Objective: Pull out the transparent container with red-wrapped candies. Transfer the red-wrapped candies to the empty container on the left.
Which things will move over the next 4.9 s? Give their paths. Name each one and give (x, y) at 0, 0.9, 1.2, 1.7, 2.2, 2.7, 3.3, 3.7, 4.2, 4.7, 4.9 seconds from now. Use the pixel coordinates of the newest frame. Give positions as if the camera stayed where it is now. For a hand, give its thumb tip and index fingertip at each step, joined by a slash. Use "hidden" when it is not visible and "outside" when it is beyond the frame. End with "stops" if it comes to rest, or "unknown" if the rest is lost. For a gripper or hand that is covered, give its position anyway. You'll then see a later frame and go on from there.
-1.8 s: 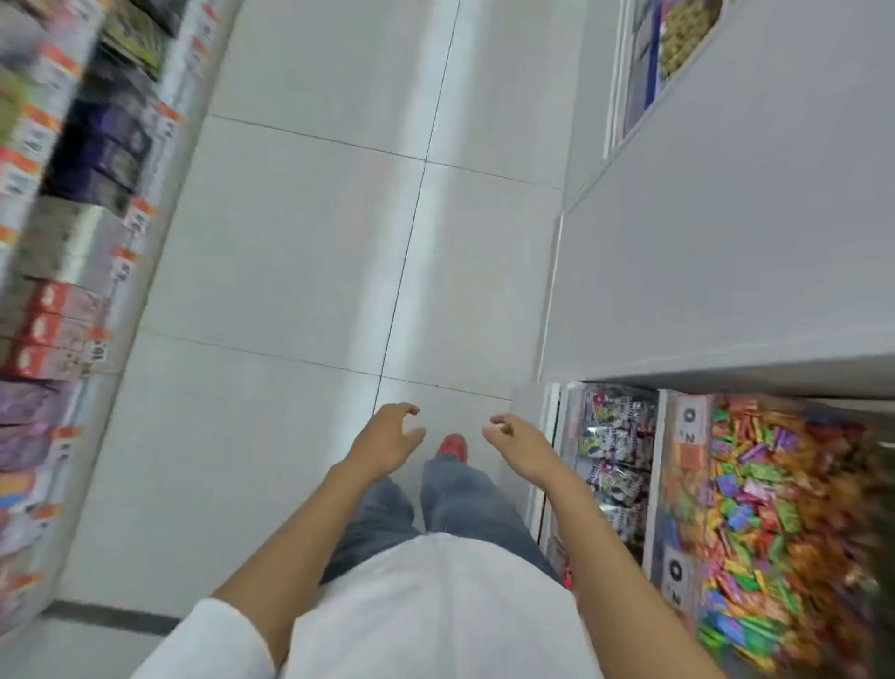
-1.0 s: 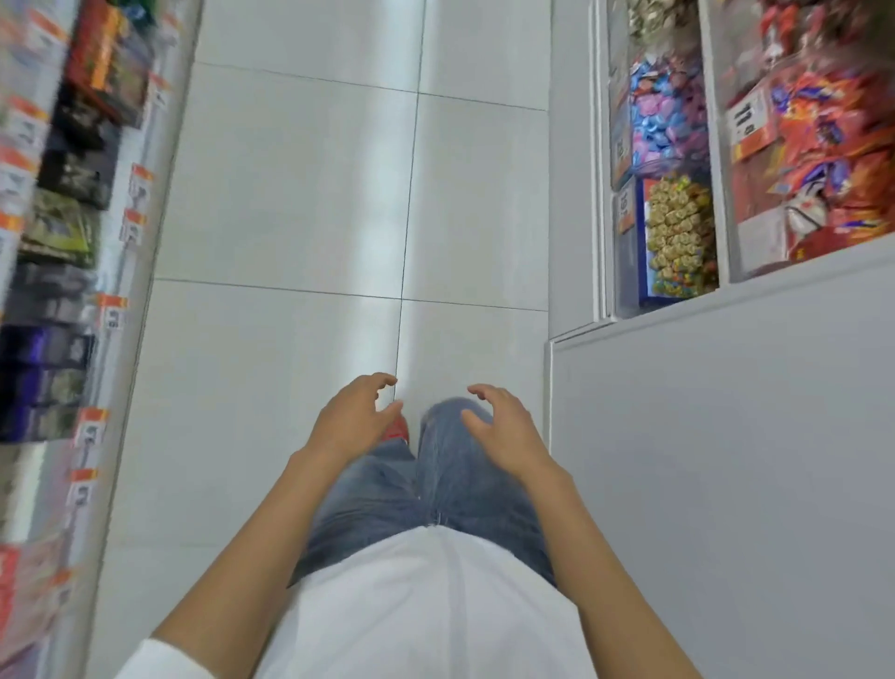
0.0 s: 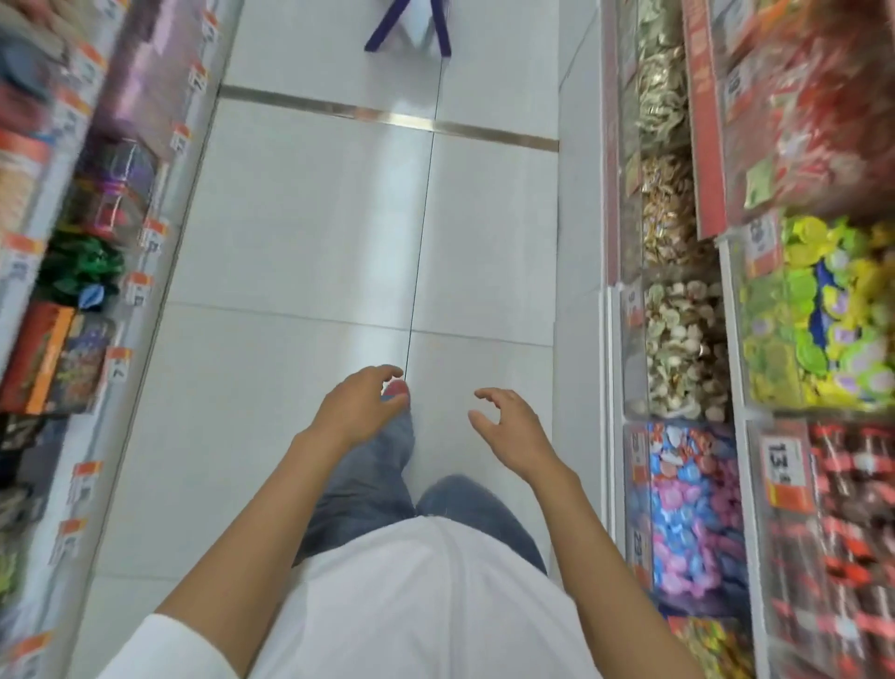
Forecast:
left hand: (403, 395)/(402, 373) outside outside outside outside outside outside outside outside outside outside
right hand: (470, 412)/(473, 394) outside outside outside outside outside outside outside outside outside outside

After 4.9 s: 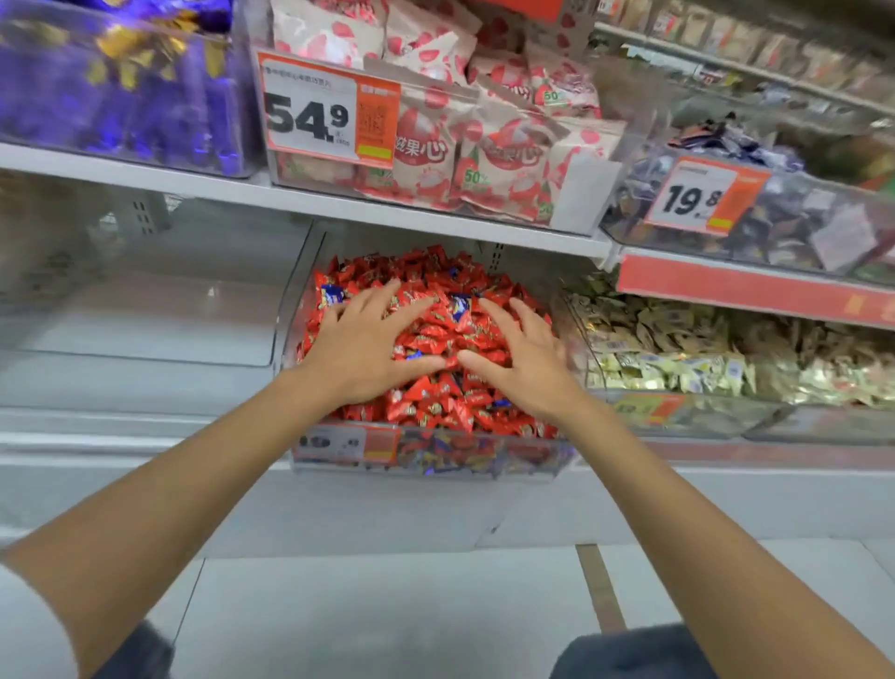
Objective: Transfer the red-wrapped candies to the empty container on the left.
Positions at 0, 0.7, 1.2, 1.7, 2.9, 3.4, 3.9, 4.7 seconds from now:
handful of red-wrapped candies: hidden (403, 321) (355, 314) (66, 261) hidden hidden hidden hidden
handful of red-wrapped candies: hidden (480, 324) (470, 324) (190, 259) hidden hidden hidden hidden
handful of red-wrapped candies: hidden hidden hidden hidden hidden hidden (520, 318) (490, 333)
left hand: (445, 359)/(430, 298) (418, 331)/(421, 307) (379, 323)/(373, 309) (92, 263)/(74, 256) (442, 386)/(438, 327) (429, 342)/(418, 320) (426, 310)/(427, 297) (440, 331)/(435, 313)
right hand: (462, 350)/(480, 300) (469, 334)/(468, 308) (451, 320)/(489, 352) (169, 270)/(194, 274) (492, 377)/(502, 342) (449, 363)/(456, 341) (517, 305)/(502, 309) (478, 333)/(465, 320)

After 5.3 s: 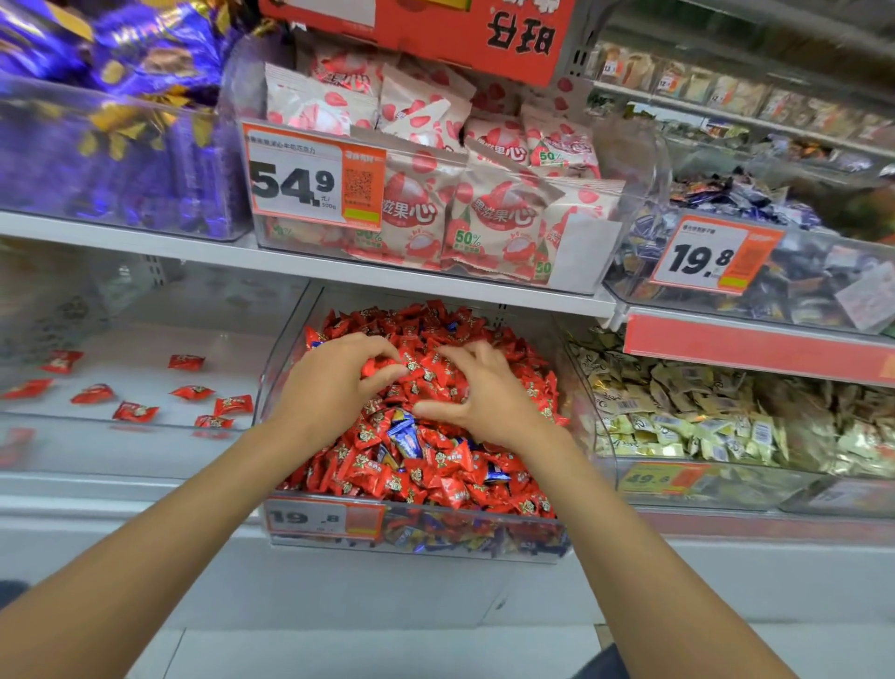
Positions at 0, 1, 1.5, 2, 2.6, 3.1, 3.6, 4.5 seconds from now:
handful of red-wrapped candies: (380, 367) (364, 366) (85, 324) hidden hidden hidden hidden hidden
handful of red-wrapped candies: (450, 381) (471, 372) (225, 323) hidden hidden hidden hidden hidden
handful of red-wrapped candies: hidden hidden hidden hidden hidden (395, 359) (387, 382) (377, 407)
handful of red-wrapped candies: hidden hidden hidden hidden hidden (436, 393) (489, 385) (481, 399)
left hand: (406, 365)/(401, 362) (397, 363)/(388, 358) (119, 322)/(112, 329) (127, 363)/(130, 339) (438, 394)/(438, 332) (415, 370)/(408, 345) (390, 386)/(414, 376) (400, 417)/(406, 401)
right hand: (413, 406)/(436, 352) (445, 380)/(444, 370) (208, 342)/(223, 339) (202, 345)/(213, 320) (505, 399)/(498, 380) (418, 409)/(420, 369) (476, 392)/(460, 362) (466, 410)/(458, 377)

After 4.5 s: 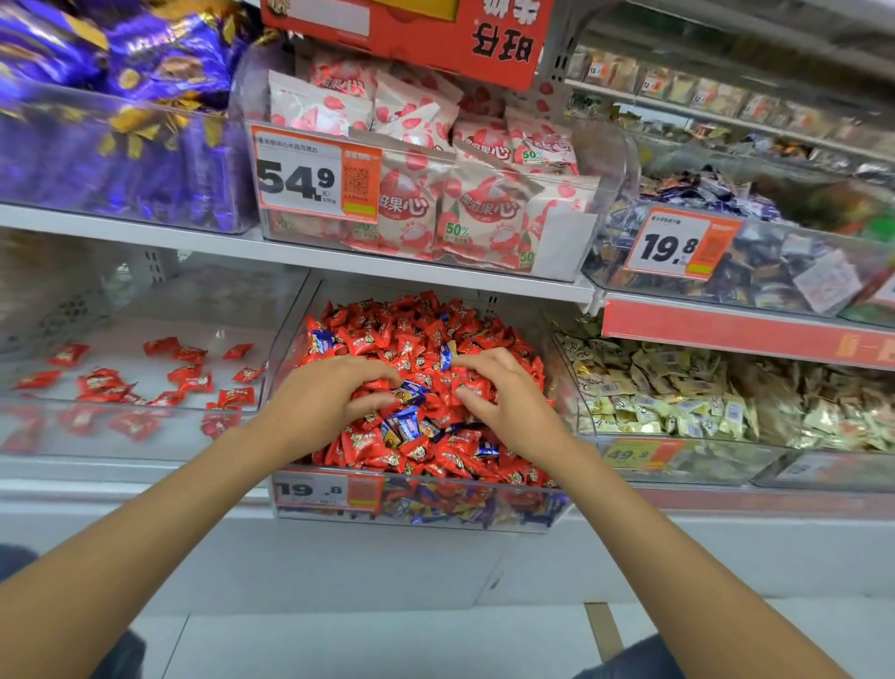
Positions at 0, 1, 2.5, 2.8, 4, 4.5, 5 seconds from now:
handful of red-wrapped candies: (375, 388) (303, 342) hidden hidden hidden hidden hidden
handful of red-wrapped candies: (471, 381) (427, 368) hidden hidden hidden hidden hidden
handful of red-wrapped candies: hidden hidden hidden hidden (386, 392) (375, 367) (382, 395)
handful of red-wrapped candies: hidden hidden hidden hidden (474, 359) (465, 368) (465, 407)
left hand: (397, 397)/(402, 383) (335, 352)/(321, 345) (430, 364)/(432, 319) (430, 377)/(428, 362) (407, 408)/(405, 380) (401, 382)/(403, 356) (404, 401)/(410, 406)
right hand: (458, 391)/(450, 361) (403, 379)/(404, 343) (493, 385)/(490, 370) (477, 383)/(469, 367) (462, 350)/(453, 343) (446, 374)/(453, 374) (441, 418)/(437, 415)

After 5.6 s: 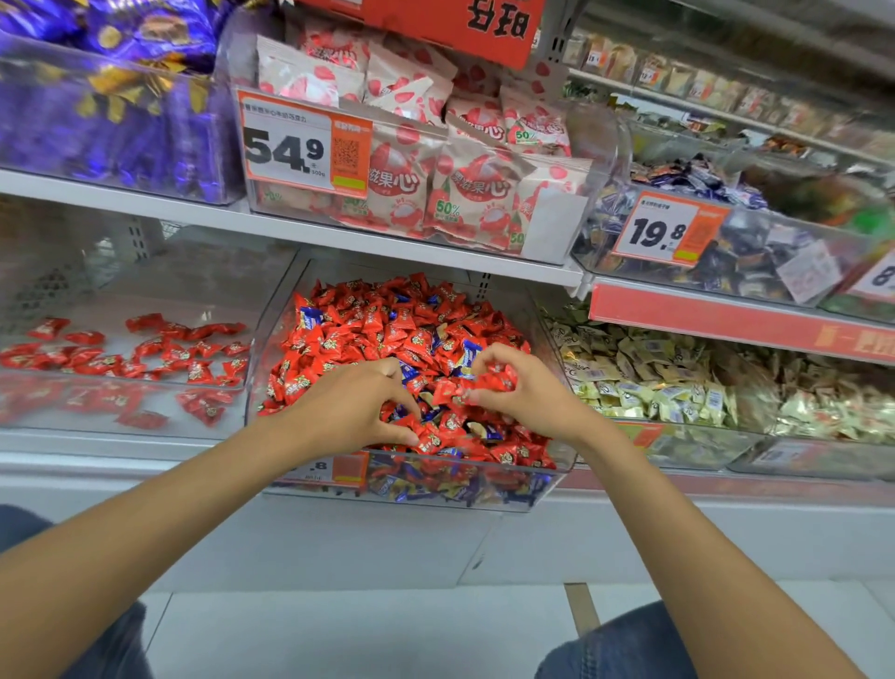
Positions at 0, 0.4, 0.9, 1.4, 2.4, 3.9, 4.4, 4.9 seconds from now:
handful of red-wrapped candies: (394, 413) (373, 363) (346, 390) (349, 412) (64, 302) hidden hidden hidden
handful of red-wrapped candies: (489, 381) (456, 395) (468, 380) (443, 412) (186, 289) hidden hidden hidden
handful of red-wrapped candies: hidden hidden hidden hidden hidden (363, 329) (374, 329) (371, 354)
handful of red-wrapped candies: hidden hidden hidden hidden hidden (402, 340) (449, 333) (450, 356)
left hand: (423, 441)/(426, 413) (402, 370)/(391, 371) (379, 431)/(360, 409) (373, 436)/(374, 422) (86, 307)/(80, 309) (380, 341)/(380, 329) (384, 330)/(397, 328) (390, 366)/(397, 349)
right hand: (467, 394)/(472, 379) (437, 408)/(428, 375) (452, 381)/(438, 373) (419, 436)/(415, 416) (158, 309)/(163, 288) (390, 353)/(396, 324) (437, 342)/(428, 309) (432, 367)/(429, 323)

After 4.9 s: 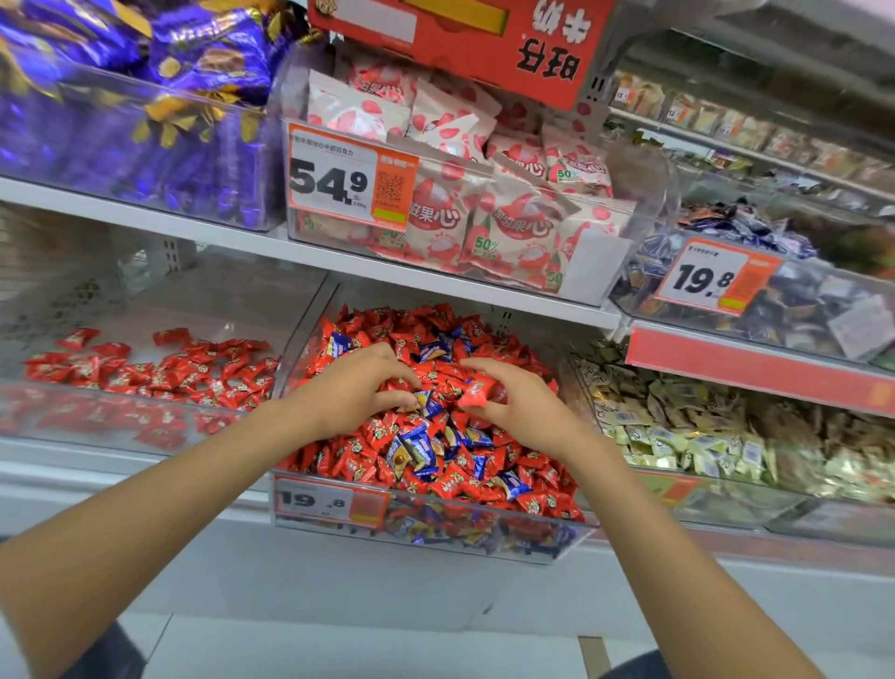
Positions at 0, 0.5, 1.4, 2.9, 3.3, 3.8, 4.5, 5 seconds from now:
handful of red-wrapped candies: (397, 386) (391, 376) (371, 422) hidden hidden hidden hidden hidden
handful of red-wrapped candies: (478, 392) (477, 398) (470, 423) hidden hidden hidden hidden hidden
handful of red-wrapped candies: hidden hidden hidden hidden hidden (394, 386) (393, 360) (407, 369)
handful of red-wrapped candies: hidden hidden hidden hidden hidden (506, 418) (500, 384) (522, 366)
left hand: (416, 400)/(423, 381) (422, 403)/(413, 383) (390, 454)/(403, 426) (302, 381)/(309, 348) (419, 474)/(437, 425) (410, 397)/(415, 371) (412, 362)/(405, 364) (438, 382)/(430, 371)
right hand: (459, 403)/(458, 356) (455, 407)/(472, 404) (444, 440)/(458, 421) (400, 388)/(395, 368) (452, 480)/(458, 443) (489, 428)/(493, 415) (479, 393)/(486, 383) (502, 366)/(498, 365)

